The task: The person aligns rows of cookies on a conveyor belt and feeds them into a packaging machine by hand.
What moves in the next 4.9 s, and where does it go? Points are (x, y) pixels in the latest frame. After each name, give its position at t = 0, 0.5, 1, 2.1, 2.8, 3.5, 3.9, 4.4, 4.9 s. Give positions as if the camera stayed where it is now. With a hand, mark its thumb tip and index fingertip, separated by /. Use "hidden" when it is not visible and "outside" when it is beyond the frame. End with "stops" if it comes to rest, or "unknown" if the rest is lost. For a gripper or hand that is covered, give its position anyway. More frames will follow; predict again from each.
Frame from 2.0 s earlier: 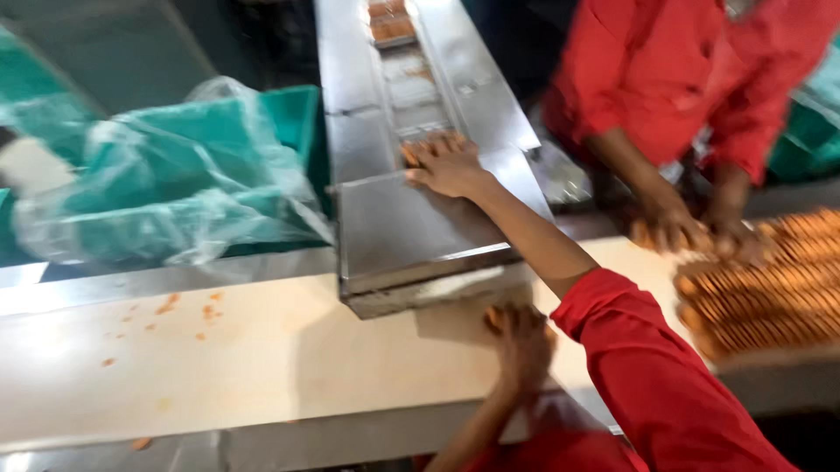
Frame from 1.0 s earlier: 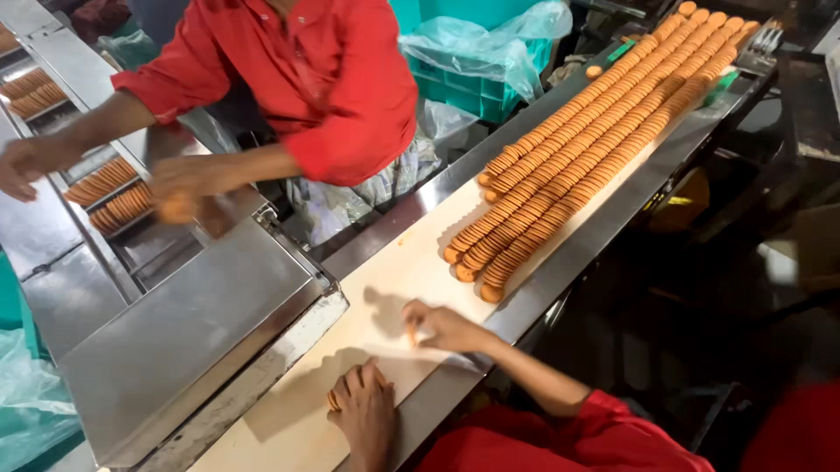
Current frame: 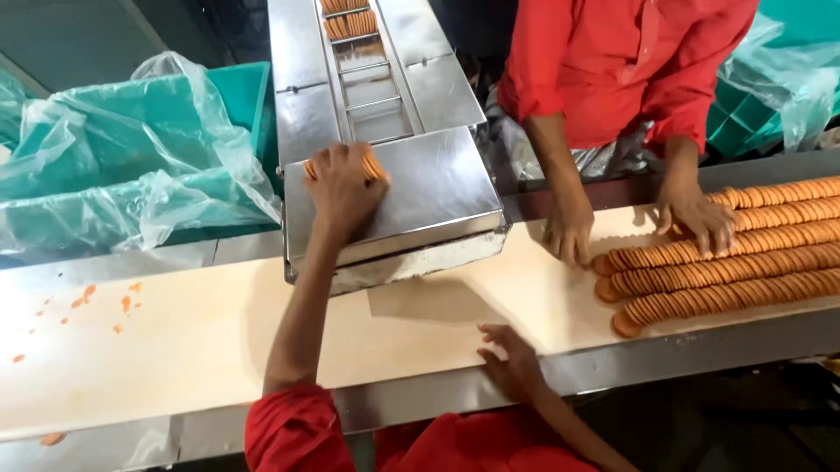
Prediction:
stack of round orange cookies: (344, 167) (376, 124) (403, 64) hidden hidden hidden hidden hidden hidden
stack of round orange cookies: hidden hidden hidden (653, 293) (637, 306) (433, 143) (376, 138) (390, 62) (390, 62)
stack of round orange cookies: hidden hidden hidden (597, 284) (584, 289) (325, 191) (309, 168) (383, 118) (436, 49)
stack of round orange cookies: hidden hidden hidden hidden hidden hidden hidden (577, 291) (559, 282)
left hand: (389, 182)/(368, 148) (404, 122)/(389, 109) (484, 210)/(475, 167) (571, 320)/(573, 284) (585, 338)/(591, 308) (377, 207)/(356, 173) (363, 188)/(340, 156) (398, 140)/(384, 111) (538, 316)/(522, 268)
right hand: (482, 352)/(483, 329) (472, 361)/(469, 349) (582, 316)/(583, 299) (619, 305)/(657, 292) (587, 341)/(608, 306) (419, 174)/(408, 152) (365, 169)/(362, 137) (429, 236)/(426, 201) (611, 292)/(635, 264)

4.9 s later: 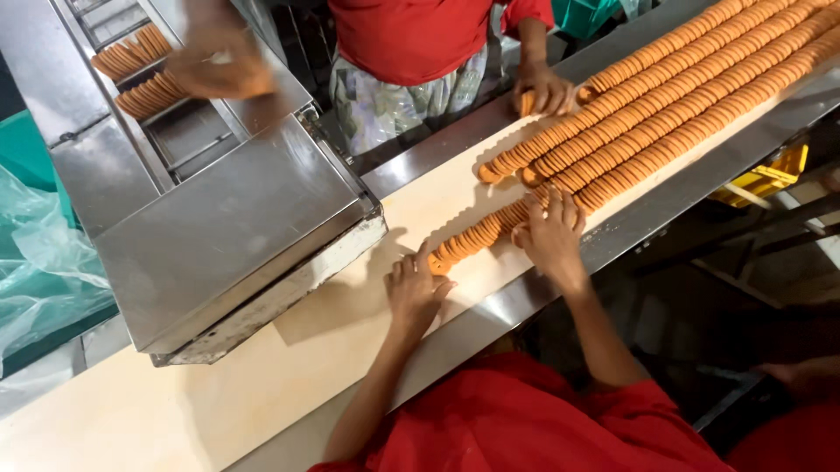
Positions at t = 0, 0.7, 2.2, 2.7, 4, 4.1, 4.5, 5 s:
stack of round orange cookies: (518, 214) (519, 231) (98, 13) (98, 13) (98, 13) hidden hidden hidden
stack of round orange cookies: (459, 246) (456, 244) (189, 158) (122, 1) (122, 1) (122, 1) hidden hidden
stack of round orange cookies: hidden hidden hidden hidden (581, 199) (555, 215) (524, 252) (451, 243)
stack of round orange cookies: hidden hidden hidden hidden (527, 225) (499, 240) (463, 268) (318, 300)
left hand: (454, 285)/(424, 243) (485, 261)/(475, 227) (236, 156)/(218, 142) (248, 163)/(225, 135) (515, 250)/(507, 216) (491, 260)/(483, 224) (505, 273)/(493, 243) (394, 268)/(371, 235)
right hand: (515, 232)/(526, 198) (487, 255)/(489, 224) (242, 128)/(229, 94) (250, 165)/(245, 141) (602, 206)/(605, 181) (579, 224)/(577, 197) (508, 269)/(506, 239) (453, 247)/(442, 229)

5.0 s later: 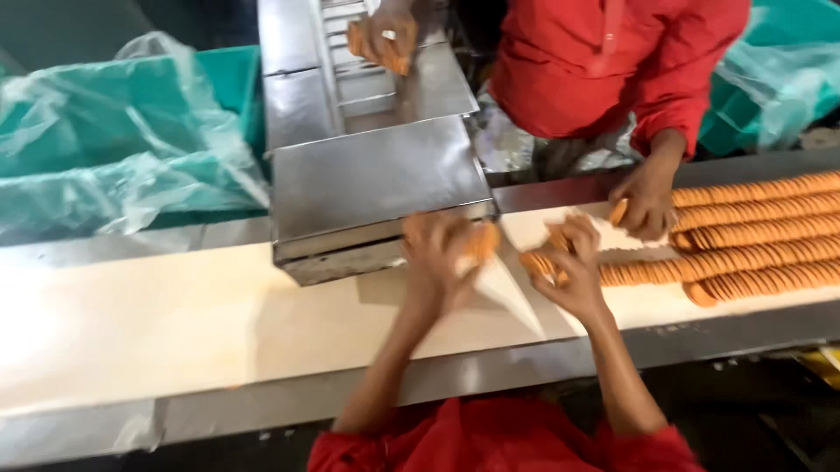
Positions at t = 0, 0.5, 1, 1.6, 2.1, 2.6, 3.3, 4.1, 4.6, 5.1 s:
stack of round orange cookies: (554, 256) (359, 109) (364, 8) (364, 8) (364, 8) (364, 8) hidden hidden hidden hidden
stack of round orange cookies: (462, 240) (267, 176) (307, 121) (377, 37) (377, 37) (377, 37) hidden hidden hidden hidden
stack of round orange cookies: hidden hidden hidden (619, 259) (618, 263) (598, 271) (432, 135) (355, 49) stops
stack of round orange cookies: hidden hidden hidden (555, 266) (558, 263) (544, 262) (328, 179) (351, 112) (451, 25) (451, 25)
stack of round orange cookies: hidden hidden hidden hidden hidden hidden hidden hidden (705, 268) (719, 287)
stack of round orange cookies: hidden hidden hidden hidden hidden hidden hidden hidden (653, 278) (664, 295)
left hand: (478, 267)/(473, 229) (332, 178)/(316, 156) (361, 135)/(347, 110) (408, 187)/(410, 160) (529, 288)/(529, 257) (557, 295)/(555, 263) (361, 192)/(355, 165) (387, 132)/(370, 115) (476, 226)/(470, 189) (630, 319)/(631, 284)
right hand: (531, 273)/(530, 252) (351, 134)/(345, 118) (402, 104)/(404, 91) (421, 201)/(417, 174) (645, 282)/(646, 257) (557, 291)/(563, 266) (408, 164)/(401, 138) (416, 111)/(411, 94) (500, 258)/(503, 218) (718, 272)/(731, 272)

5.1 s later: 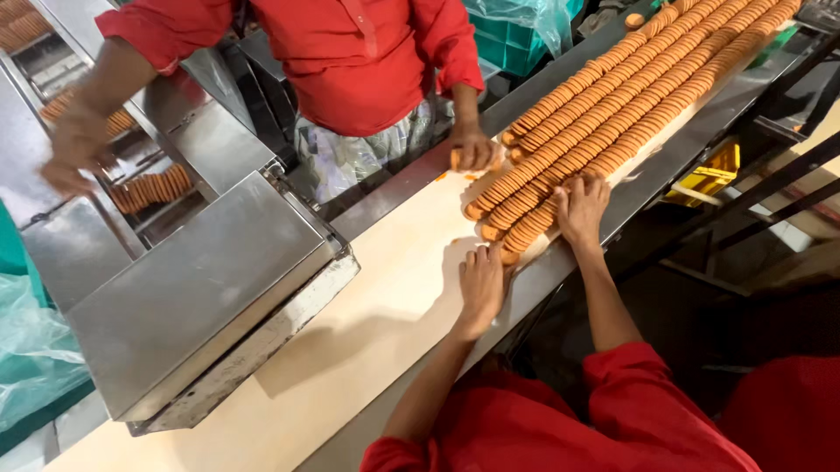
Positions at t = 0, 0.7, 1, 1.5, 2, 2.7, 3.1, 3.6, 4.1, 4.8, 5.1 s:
stack of round orange cookies: (560, 203) (501, 277) (523, 247) (510, 262) (444, 311) (114, 295) (122, 247) (23, 130) stops
stack of round orange cookies: (522, 236) (437, 283) (420, 250) (416, 263) (391, 311) outside outside (85, 273) (31, 175) stops
stack of round orange cookies: hidden hidden hidden hidden hidden (496, 250) (496, 250) (496, 250) (496, 250) (492, 228) (489, 240)
stack of round orange cookies: hidden hidden hidden hidden hidden (450, 281) (450, 281) (450, 281) (450, 281) (437, 255) (431, 267)
left hand: (512, 266)/(498, 236) (464, 295)/(455, 267) (461, 256)/(451, 232) (451, 277)/(446, 251) (434, 322)/(426, 291) (155, 321)/(118, 299) (165, 318)/(123, 304) (187, 226)/(164, 213) (235, 266)/(217, 246) (437, 274)/(418, 239) (457, 280)/(446, 249)
right hand: (557, 188)/(566, 183) (483, 294)/(484, 270) (506, 263)/(506, 243) (497, 278)/(493, 256) (439, 322)/(436, 294) (188, 278)/(162, 265) (153, 257)/(149, 240) (214, 265)/(206, 233) (256, 269)/(239, 236) (506, 228)/(493, 202) (464, 278)/(454, 239)

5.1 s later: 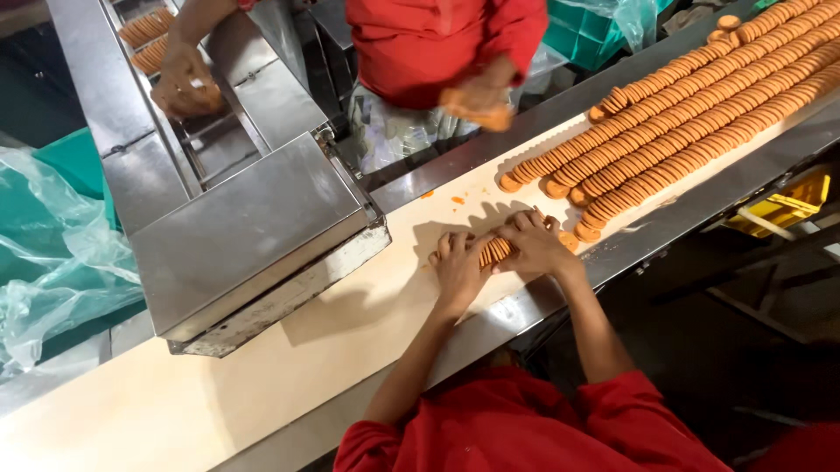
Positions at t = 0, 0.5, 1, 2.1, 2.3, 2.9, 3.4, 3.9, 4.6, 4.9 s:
stack of round orange cookies: (532, 233) (476, 221) (231, 170) (171, 75) (171, 75) hidden hidden hidden hidden hidden
stack of round orange cookies: (470, 252) (371, 293) (161, 247) (186, 108) hidden hidden hidden hidden hidden hidden
stack of round orange cookies: hidden hidden hidden (593, 200) (593, 200) (616, 195) (545, 237) (527, 256) (184, 182) (191, 183)
stack of round orange cookies: hidden hidden hidden (562, 226) (562, 226) (569, 226) (489, 248) (464, 271) (139, 264) (142, 253)
left hand: (493, 270)/(487, 239) (400, 291)/(391, 261) (230, 231)/(189, 206) (277, 224)/(267, 194) (421, 254)/(422, 225) (576, 261)/(556, 215) (501, 274)/(491, 235) (498, 285)/(495, 252) (226, 240)/(178, 222) (235, 233)/(189, 214)
right hand: (501, 269)/(497, 230) (468, 239)/(455, 223) (237, 181)/(227, 168) (308, 251)/(287, 219) (449, 244)/(444, 245) (613, 190)/(636, 174) (537, 252)/(554, 227) (524, 275)/(521, 246) (241, 190)/(221, 168) (239, 189)/(229, 180)

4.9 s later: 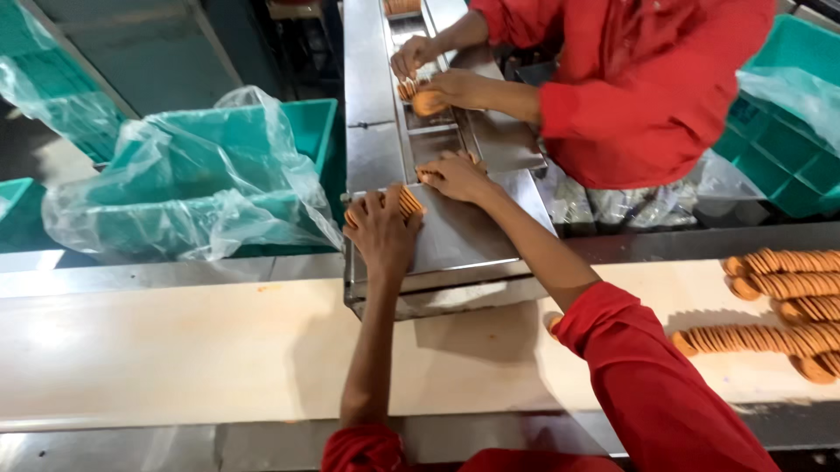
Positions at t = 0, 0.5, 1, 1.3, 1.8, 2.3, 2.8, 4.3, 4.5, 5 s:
stack of round orange cookies: (449, 168) (457, 113) (457, 113) (457, 113) (457, 113) hidden hidden hidden hidden hidden
stack of round orange cookies: (385, 207) (426, 159) (481, 113) (481, 113) (481, 113) (481, 113) hidden hidden hidden hidden
stack of round orange cookies: (768, 340) (768, 340) (768, 340) (768, 340) (773, 311) (723, 326) (703, 324) (413, 115) stops
stack of round orange cookies: (707, 340) (707, 340) (707, 340) (707, 340) (695, 306) (633, 294) (571, 327) (425, 150) (425, 138) (425, 138)
single round orange cookie: (555, 324) (555, 324) (537, 315) (526, 310) hidden hidden hidden hidden hidden hidden
left hand: (423, 218)/(399, 189) (448, 173)/(435, 144) (485, 252)/(486, 225) (544, 322)/(549, 300) (663, 333)/(658, 291) (628, 326)/(633, 284) (574, 357)/(583, 330) (451, 163)/(433, 139) (440, 165)/(421, 147) (402, 168)/(375, 167)
right hand: (428, 182)/(421, 171) (464, 191)/(463, 160) (496, 242)/(499, 217) (607, 331)/(599, 300) (746, 322)/(751, 289) (665, 320)/(677, 281) (651, 331)/(661, 305) (451, 210)/(456, 188) (451, 215)/(452, 192) (457, 219)/(450, 197)

